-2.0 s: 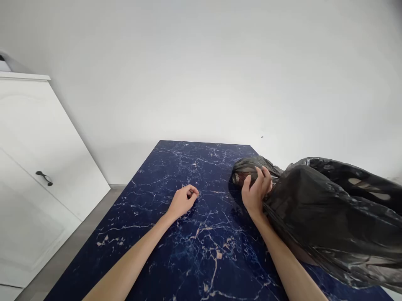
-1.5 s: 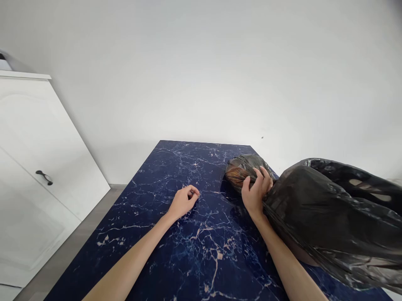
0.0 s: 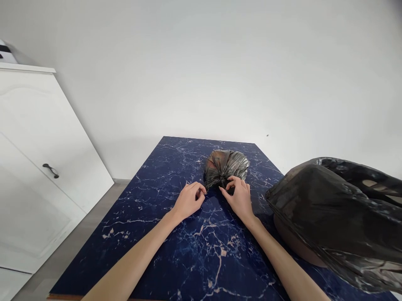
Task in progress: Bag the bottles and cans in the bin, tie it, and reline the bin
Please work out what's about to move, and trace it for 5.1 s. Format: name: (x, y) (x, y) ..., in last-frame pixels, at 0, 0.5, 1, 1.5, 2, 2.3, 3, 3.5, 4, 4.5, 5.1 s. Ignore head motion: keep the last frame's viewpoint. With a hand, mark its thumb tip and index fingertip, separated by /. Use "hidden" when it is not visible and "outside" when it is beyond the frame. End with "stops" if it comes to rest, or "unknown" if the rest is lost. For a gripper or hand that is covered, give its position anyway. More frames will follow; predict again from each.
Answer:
black plastic trash bag: (226, 168) (226, 170) (222, 174) (216, 179) (206, 181) (201, 184) (202, 184) (201, 188) (199, 190) (196, 187) (197, 187)
left hand: (203, 193)/(206, 196) (201, 188)/(204, 189) (202, 185)/(203, 186) (198, 180)/(198, 184) (179, 169)/(181, 173) (174, 167)/(176, 168) (184, 205)/(194, 201) (182, 220)/(190, 235) (175, 208)/(178, 208) (175, 195)/(173, 180) (178, 199)/(173, 181)
right hand: (221, 186)/(227, 180) (219, 190)/(220, 191) (211, 200)/(211, 200) (205, 208)/(204, 208) (207, 214)/(206, 215) (206, 217)/(210, 218) (207, 201)/(208, 206) (210, 204)/(212, 210) (209, 206)/(217, 214) (205, 211)/(218, 221) (222, 189)/(220, 199)

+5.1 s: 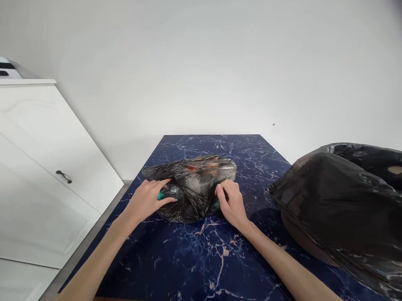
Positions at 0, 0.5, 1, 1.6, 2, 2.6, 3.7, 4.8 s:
clear bottle with teal cap: (172, 192) (146, 179) (132, 182) (128, 176) (132, 171) stops
left hand: (176, 199)/(171, 181) (134, 190)/(123, 178) (115, 184)/(92, 176) (124, 164)/(100, 162) (130, 162)/(114, 159) (175, 211)/(187, 204) (195, 198)/(199, 185) (190, 212)/(189, 201)
right hand: (220, 187)/(219, 197) (219, 187)/(217, 196) (219, 187)/(218, 196) (219, 187)/(218, 197) (220, 186)/(219, 197) (234, 179)/(230, 188) (228, 178)/(226, 189) (238, 174)/(239, 179)

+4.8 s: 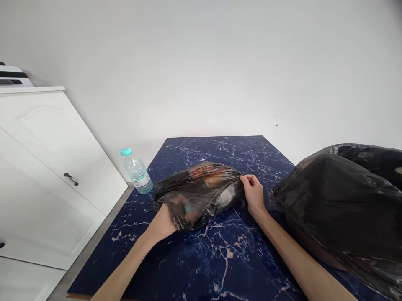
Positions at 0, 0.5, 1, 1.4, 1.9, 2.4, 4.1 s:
clear bottle with teal cap: hidden (149, 190) (113, 194) (125, 189) stops
left hand: (194, 213)/(193, 202) (120, 192)/(116, 186) (94, 171)/(77, 160) (113, 167)/(100, 160) (113, 174)/(90, 168) (161, 224)/(172, 223) (201, 193)/(201, 182)
right hand: (241, 175)/(242, 180) (250, 173)/(248, 177) (249, 172)/(247, 177) (248, 173)/(247, 179) stops

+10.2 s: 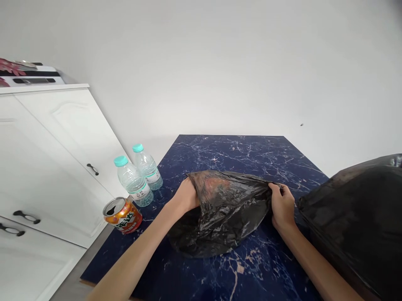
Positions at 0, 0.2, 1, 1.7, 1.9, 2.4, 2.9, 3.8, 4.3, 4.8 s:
black plastic trash bag: (223, 211) (220, 221) (225, 240) (221, 241) (223, 240) (223, 242) (222, 241) (222, 240) (223, 241) (217, 248)
orange soda can: (214, 186) (214, 194) (211, 220) (161, 198) (145, 190) (163, 183) (168, 184) stops
left hand: (215, 190)/(216, 182) (213, 204)/(213, 193) (203, 232)/(210, 212) unknown
right hand: (270, 184)/(270, 187) (271, 184)/(271, 187) (269, 184)/(270, 189) (271, 184)/(273, 190) (272, 184)/(274, 190) (270, 184)/(272, 190) (268, 184)/(271, 189) (268, 184)/(269, 189) (265, 184)/(267, 190) (256, 195)/(259, 195)

